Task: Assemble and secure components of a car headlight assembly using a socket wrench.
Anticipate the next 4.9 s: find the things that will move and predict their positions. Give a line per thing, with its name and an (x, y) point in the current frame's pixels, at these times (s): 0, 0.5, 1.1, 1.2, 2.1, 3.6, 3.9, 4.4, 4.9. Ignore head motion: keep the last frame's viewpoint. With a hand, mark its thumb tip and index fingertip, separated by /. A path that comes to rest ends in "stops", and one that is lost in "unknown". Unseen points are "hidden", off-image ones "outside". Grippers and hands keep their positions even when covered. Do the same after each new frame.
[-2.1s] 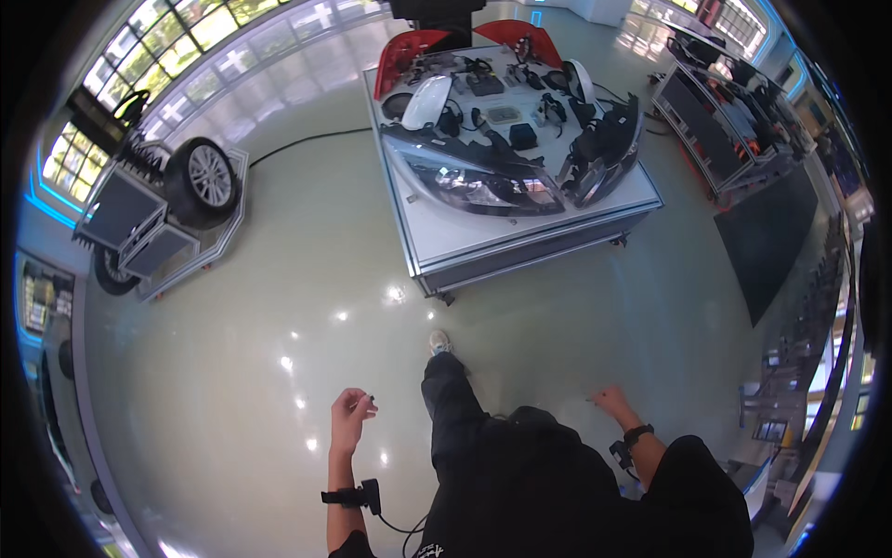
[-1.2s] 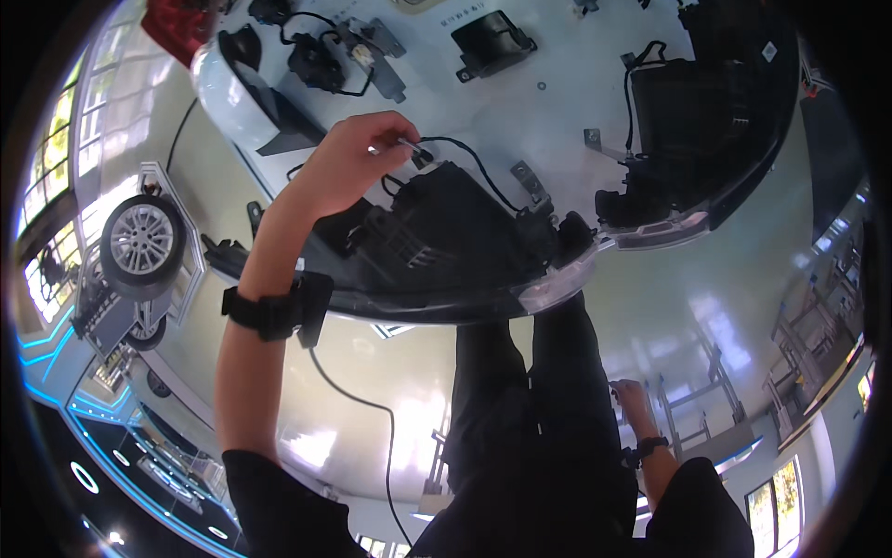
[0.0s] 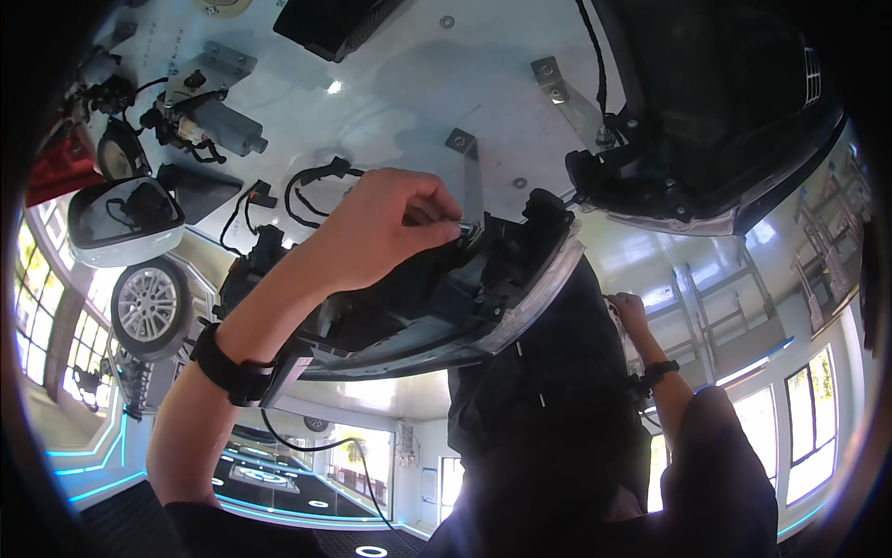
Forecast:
chrome ratchet socket wrench: (610, 300) (615, 299) (408, 111) (404, 131) (411, 186) (458, 125) (444, 120) (425, 176) (447, 146)
left hand: (452, 236)/(447, 225) (455, 232)/(459, 217) (483, 224)/(437, 177) (477, 212)/(431, 175) (482, 220)/(423, 198) (459, 191)/(460, 173) (458, 190)/(454, 173) (454, 197)/(444, 191) (461, 192)/(453, 190)
right hand: (610, 298)/(610, 310) (615, 296)/(620, 300) (419, 145)/(453, 108) (408, 162)/(440, 122) (444, 191)/(461, 167) (467, 127)/(473, 111) (471, 106)/(474, 106) (499, 165)/(490, 152) (528, 118)/(541, 115)

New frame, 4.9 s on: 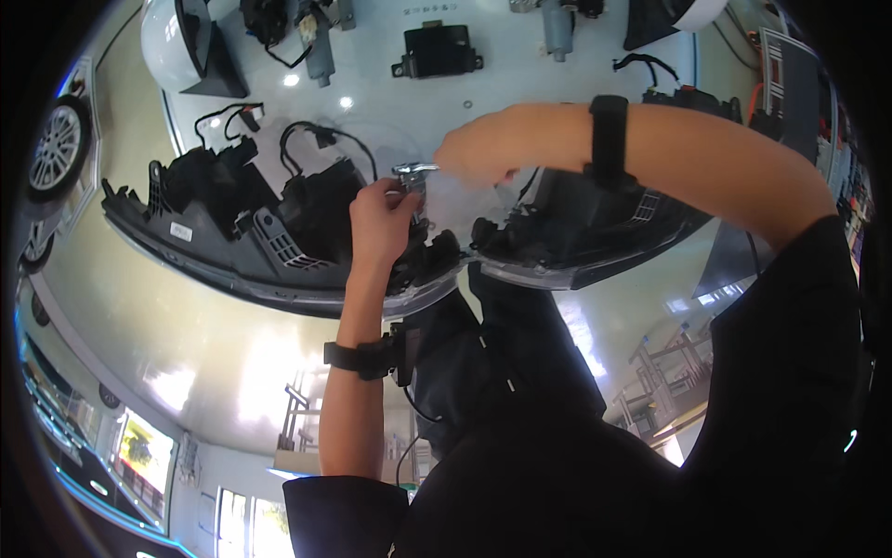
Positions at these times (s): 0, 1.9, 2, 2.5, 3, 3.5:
chrome ratchet socket wrench: (429, 167) (436, 144) (440, 146) (459, 148) (456, 170) (429, 157)
left hand: (416, 199)/(407, 197) (439, 172)/(433, 174) (437, 176)/(432, 178) (432, 178)/(430, 173) (432, 184)/(431, 182) (427, 179)/(432, 178)
right hand: (488, 178)/(494, 182) (447, 160)/(455, 148) (453, 161)/(463, 151) (454, 163)/(474, 157) (453, 169)/(474, 166) (450, 166)/(468, 158)

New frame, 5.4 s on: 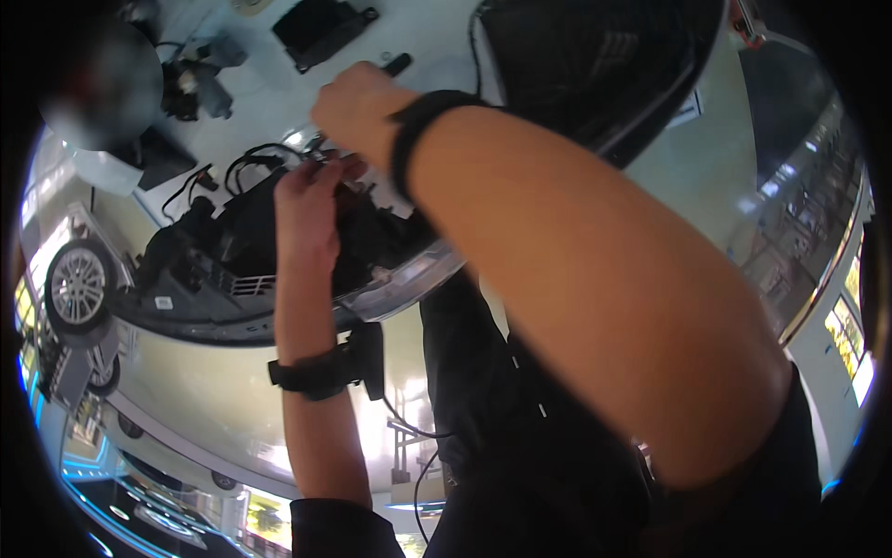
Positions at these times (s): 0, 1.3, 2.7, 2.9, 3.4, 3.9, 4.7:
chrome ratchet socket wrench: (318, 139) (330, 139) (323, 143) (325, 146) (330, 139) (326, 160) (331, 158)
left hand: (314, 167)/(322, 163) (336, 167)/(343, 164) (327, 177)/(335, 173) (327, 179)/(335, 175) (330, 178)/(334, 178) (334, 178)/(339, 170) (334, 182)/(336, 184)
right hand: (324, 153)/(331, 136) (354, 142)/(375, 127) (331, 149)/(361, 125) (339, 140)/(357, 128) (346, 136)/(373, 116) (344, 153)/(341, 154) (346, 159)/(343, 158)

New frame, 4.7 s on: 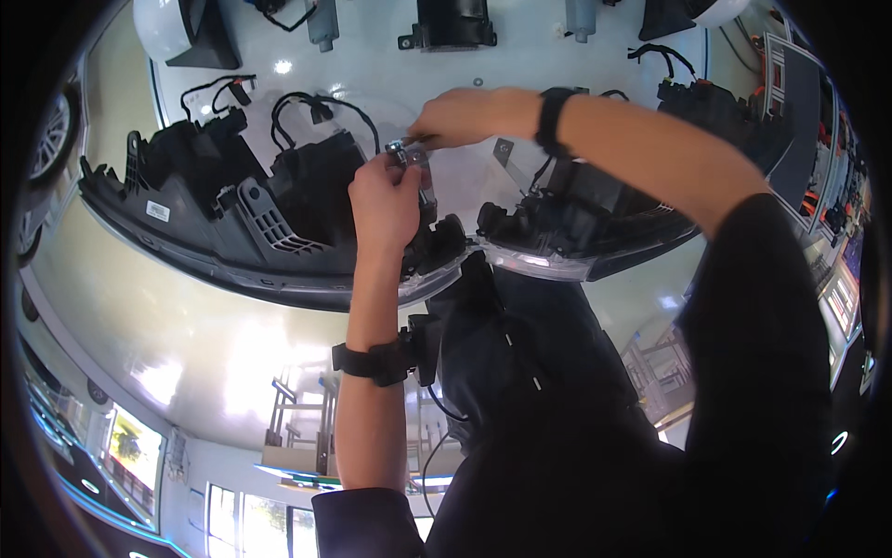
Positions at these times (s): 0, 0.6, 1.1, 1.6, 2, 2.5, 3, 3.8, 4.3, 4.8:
chrome ratchet socket wrench: (415, 141) (401, 136) (430, 116) (428, 133) (423, 160) (402, 149) (413, 134) (411, 159) (417, 130) (427, 124)
left hand: (416, 169)/(412, 169) (415, 169)/(408, 173) (407, 157)/(410, 153) (414, 169)/(418, 166) (417, 174)/(421, 172) (416, 168)/(412, 169) (412, 164)/(414, 166) (416, 155)/(419, 161) (424, 151)/(424, 158) (429, 159)/(428, 162)
right hand: (423, 148)/(417, 143) (413, 149)/(412, 145) (447, 122)/(459, 109) (451, 147)/(484, 144) (430, 178)/(458, 181) (431, 146)/(420, 148) (441, 138)/(436, 130) (420, 145)/(427, 141) (436, 133)/(442, 128) (461, 147)/(487, 144)

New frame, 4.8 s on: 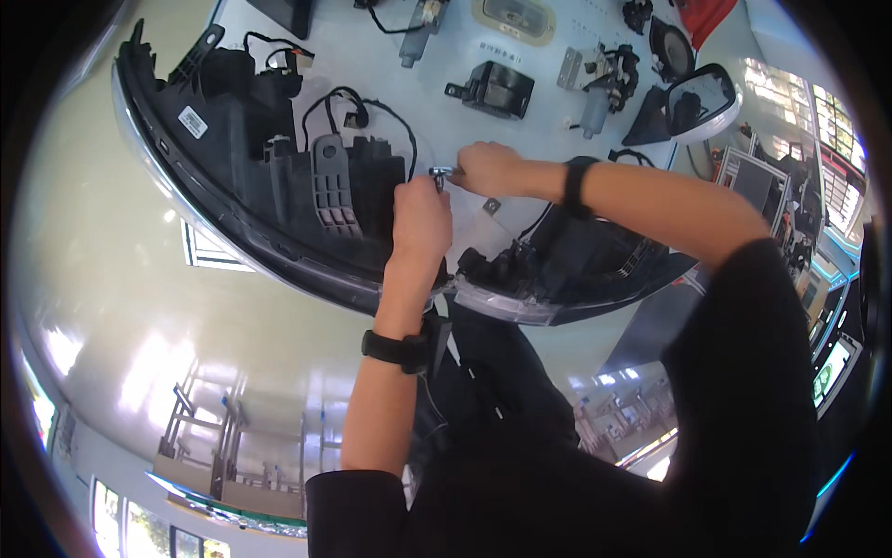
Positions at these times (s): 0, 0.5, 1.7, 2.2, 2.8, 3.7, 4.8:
chrome ratchet socket wrench: (452, 172) (456, 182) (459, 176) (474, 191) (462, 188) (480, 203) (474, 205)
right hand: (470, 200)/(489, 204) (476, 212)/(491, 211) (465, 198)/(475, 193) (484, 224)/(506, 230) (489, 218)/(501, 213) (481, 208)/(490, 208) (493, 235)/(512, 237)

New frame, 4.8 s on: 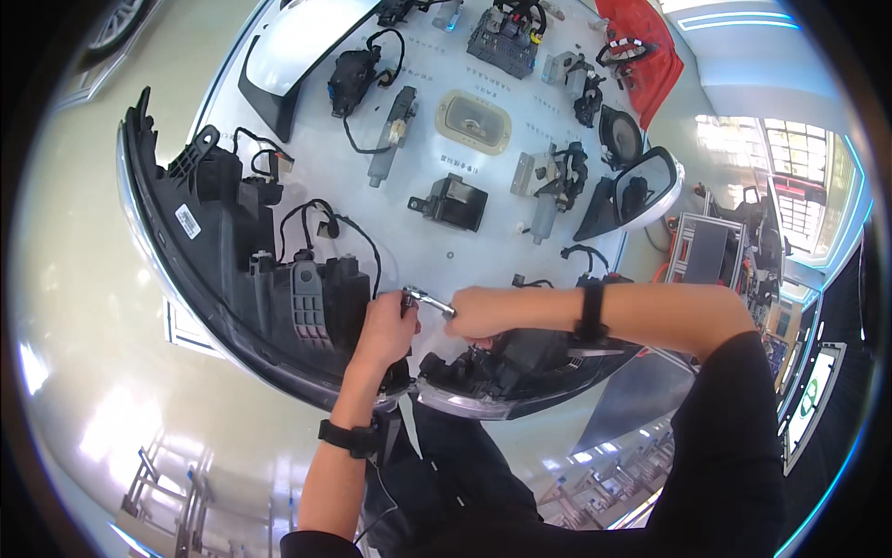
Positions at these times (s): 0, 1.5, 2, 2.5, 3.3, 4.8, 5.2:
chrome ratchet socket wrench: (440, 307) (446, 308) (432, 288) (448, 278) (440, 293) stops
right hand: (458, 334)/(476, 336) (471, 339)/(481, 338) (448, 300)/(460, 296) (458, 295)/(470, 292) (450, 300)/(465, 296) (434, 304)/(459, 311) (428, 299)/(442, 300)

